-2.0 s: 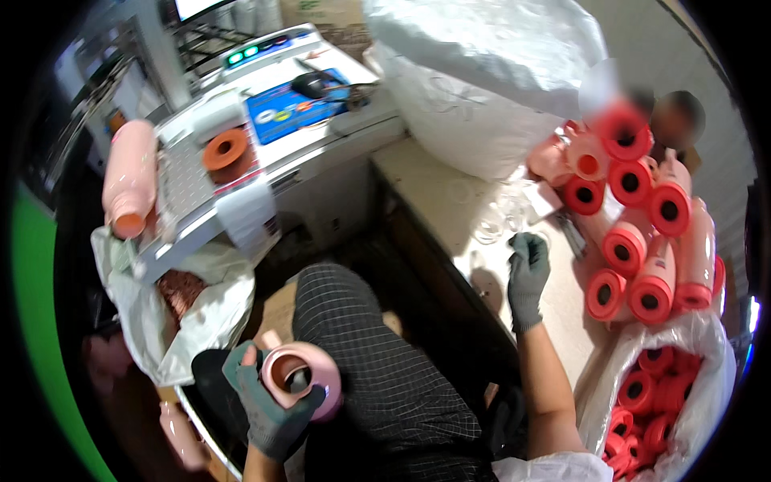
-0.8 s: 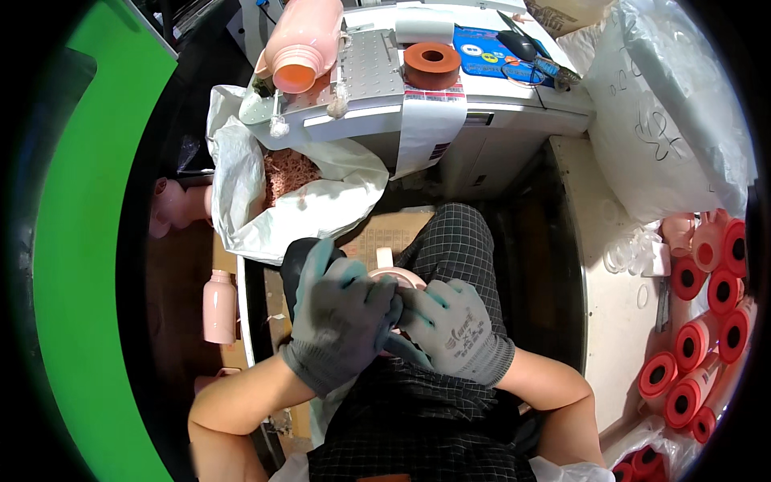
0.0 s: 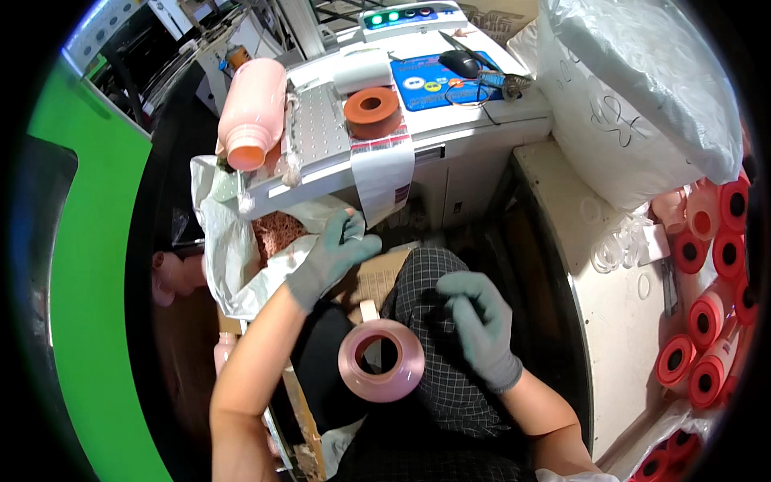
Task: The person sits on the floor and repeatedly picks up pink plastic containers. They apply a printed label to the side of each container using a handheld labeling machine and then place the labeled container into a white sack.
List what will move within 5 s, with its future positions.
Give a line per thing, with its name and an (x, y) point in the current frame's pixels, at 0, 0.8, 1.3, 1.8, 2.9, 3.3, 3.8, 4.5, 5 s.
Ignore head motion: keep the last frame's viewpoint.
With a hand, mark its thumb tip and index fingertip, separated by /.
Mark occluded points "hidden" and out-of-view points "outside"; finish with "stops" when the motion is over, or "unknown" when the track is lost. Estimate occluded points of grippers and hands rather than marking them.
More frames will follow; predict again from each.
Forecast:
pink plastic jug with handle: (381, 360) (381, 360) (381, 360) (403, 382) (454, 226) (315, 132) (252, 106) (247, 118) (247, 118)
pink plastic jug with handle: (252, 112) (252, 112) (252, 112) (252, 112) (239, 116) (260, 331) (291, 402) (348, 381) (382, 353)
small red printed label: hidden (412, 212) (404, 224) hidden (428, 156) (262, 111) hidden hidden hidden
left hand: (378, 249)/(375, 230) (386, 218)/(367, 185) (391, 243)/(383, 232) (442, 414)/(444, 402) (264, 179)/(250, 163) (298, 368)/(289, 366) (319, 401)/(307, 355) (308, 356)/(306, 297) (337, 330)/(352, 305)
right hand: (445, 309)/(440, 292) (415, 219)/(412, 207) (439, 225)/(438, 206) (481, 412)/(474, 383) (523, 325)/(553, 237) (376, 205)/(401, 114) (262, 162)/(244, 117) (601, 366)/(619, 354) (650, 467)/(658, 475)

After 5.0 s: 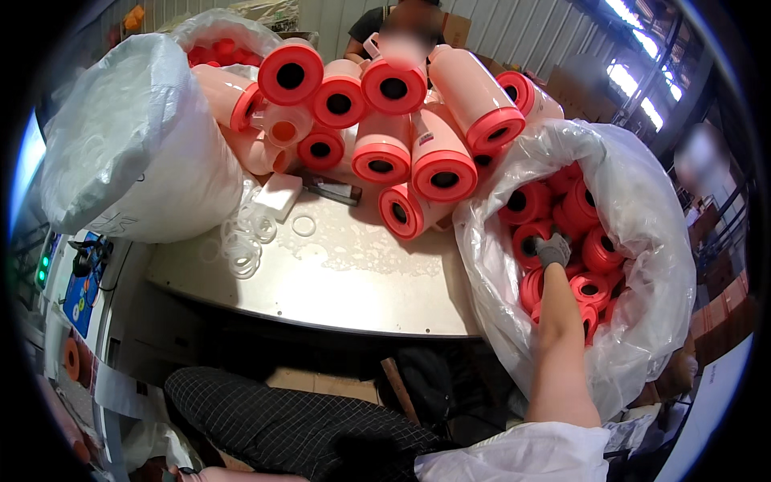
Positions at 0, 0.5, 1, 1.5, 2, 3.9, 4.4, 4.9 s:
pink plastic jug with handle: (235, 476) outside outside outside outside hidden hidden hidden
round red base cap: hidden (525, 192) (144, 448) (155, 463) (149, 459) hidden hidden hidden
left hand: outside/(188, 472) outside/(174, 480) outside outside outside outside unknown
right hand: (537, 240)/(554, 228) (531, 182)/(535, 174) (182, 438)/(160, 411) (201, 459)/(171, 427) (178, 424)/(149, 373) (337, 180)/(346, 150) (222, 424)/(204, 417) (219, 428)/(204, 422)

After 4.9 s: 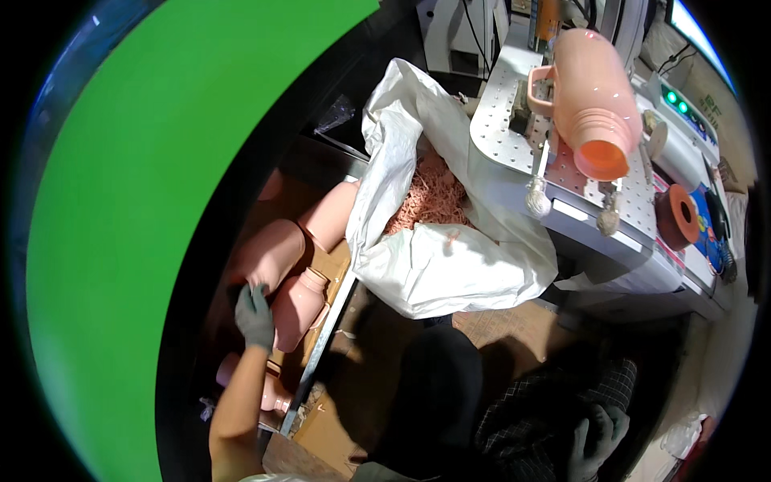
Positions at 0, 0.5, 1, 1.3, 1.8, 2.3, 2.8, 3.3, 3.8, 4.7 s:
pink plastic jug with handle: (267, 257) hidden outside outside outside (568, 478) outside (578, 468) (574, 457) (564, 459)
translucent white ring: hidden hidden hidden hidden hidden hidden (657, 425) (565, 433) hidden hidden
left hand: (257, 291)/(261, 288) outside outside/(573, 480) outside/(581, 475) (543, 477)/(579, 440) (510, 471)/(562, 429) (561, 473)/(607, 433) (534, 472)/(537, 459) (539, 460)/(558, 442) (569, 448)/(577, 440)
right hand: (588, 418)/(601, 405) outside/(593, 429) outside outside outside (645, 444)/(648, 439) (659, 427)/(659, 422) outside/(564, 464) (528, 477)/(549, 465) outside/(540, 473)

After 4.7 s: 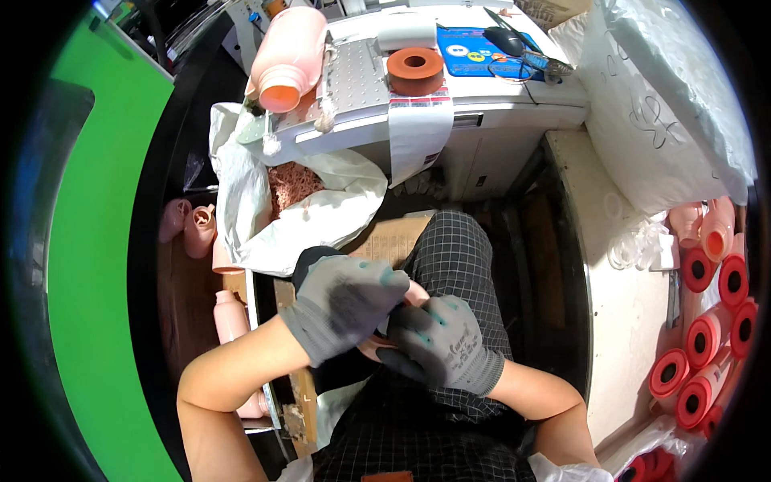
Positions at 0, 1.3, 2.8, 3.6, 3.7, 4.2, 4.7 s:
pink plastic jug with handle: (289, 57) (289, 57) (289, 57) (274, 58) (277, 71) (300, 364) (311, 399)
pink plastic jug with handle: (392, 316) (389, 319) (391, 344) (512, 115) (460, 79) (271, 59) (256, 66)
white label backing strip: (418, 135) (423, 142) (392, 139) stops
small red printed label: hidden (447, 185) (357, 334) (473, 56) (407, 32) hidden hidden
left hand: (394, 304)/(398, 295) (434, 190)/(433, 179) (351, 339)/(351, 337) (284, 123)/(279, 110) (287, 135)/(286, 126) (339, 364)/(317, 350) (315, 407)/(320, 336)
right hand: (390, 357)/(395, 341) (450, 196)/(444, 177) (456, 404)/(477, 346) (582, 258)/(616, 194) (537, 195)/(595, 135) (285, 109)/(272, 61) (266, 143)/(266, 94)

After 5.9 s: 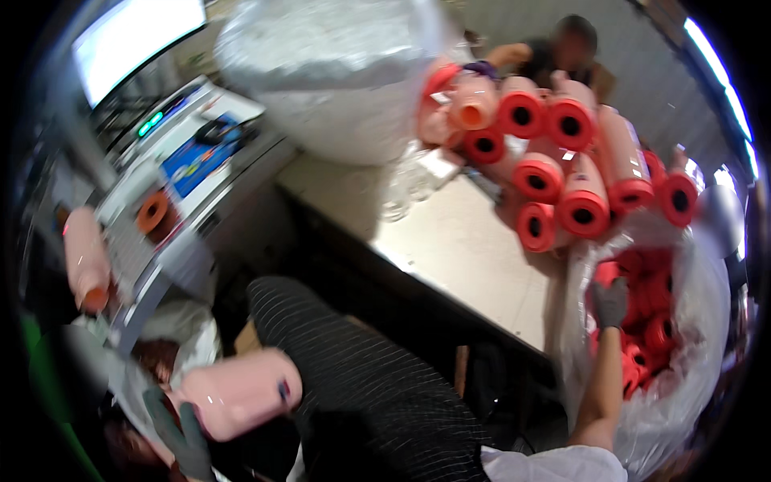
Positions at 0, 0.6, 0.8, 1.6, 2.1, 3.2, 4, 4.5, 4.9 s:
pink plastic jug with handle: (237, 393) (221, 412) (228, 410) (263, 369) (473, 106) hidden hidden hidden hidden
pink plastic jug with handle: (155, 443) (155, 443) (155, 443) (155, 443) (155, 443) (155, 443) (237, 452) outside outside
round red base cap: (607, 277) (265, 347) (282, 351) (331, 287) (467, 182) hidden hidden hidden hidden
small red printed label: (284, 392) (234, 376) (243, 365) hidden hidden hidden hidden hidden hidden
left hand: (183, 405)/(158, 387) (231, 419)/(224, 401) (268, 414)/(249, 397) (231, 427)/(208, 404) (323, 378)/(265, 340) (214, 465)/(209, 467) outside (266, 470)/(259, 464) (278, 467)/(265, 459)
right hand: (596, 284)/(612, 281) (290, 379)/(262, 326) (311, 395)/(280, 351) (334, 311)/(327, 282) (454, 152)/(464, 129) (395, 106)/(402, 88) (241, 429)/(219, 387) (340, 472)/(301, 445) (338, 477)/(331, 456)

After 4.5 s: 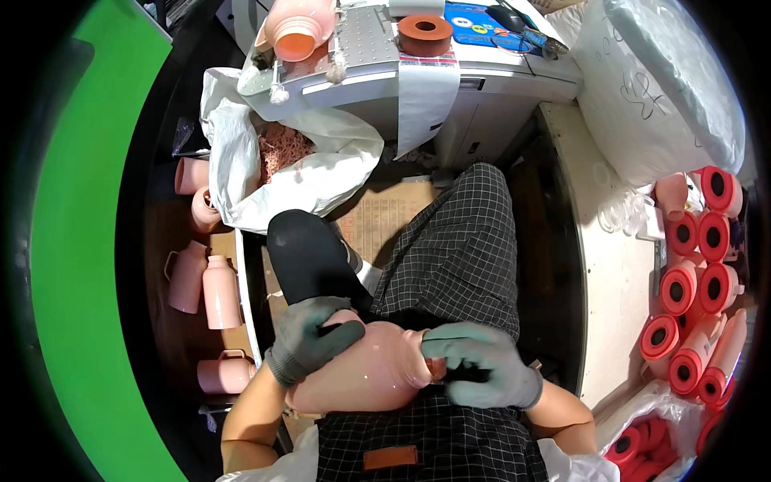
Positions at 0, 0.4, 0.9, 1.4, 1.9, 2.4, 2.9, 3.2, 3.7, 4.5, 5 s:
pink plastic jug with handle: (359, 371) (364, 367) (354, 358) (389, 295) (416, 267) (409, 255) (390, 253) (394, 248) (405, 244) (407, 246) (405, 252)
translucent white ring: hidden hidden hidden hidden hidden (416, 250) (396, 249) (396, 251) hidden hidden hidden
left hand: (356, 326)/(349, 313) (369, 333)/(362, 315) (323, 340)/(312, 326) (372, 264)/(369, 237) (413, 316)/(419, 281) (425, 287)/(410, 248) (403, 284)/(394, 270) (403, 290)/(391, 270) (391, 261)/(391, 242) (390, 252)/(391, 236) (425, 141)/(423, 132)
right hand: (434, 388)/(436, 339) (425, 390)/(433, 366) (448, 265)/(444, 234) (409, 307)/(414, 274) (605, 179)/(606, 177) (437, 218)/(424, 201) (409, 302)/(409, 270) (402, 303)/(410, 277) (408, 292)/(409, 275) (400, 292)/(408, 280) (495, 205)/(500, 181)

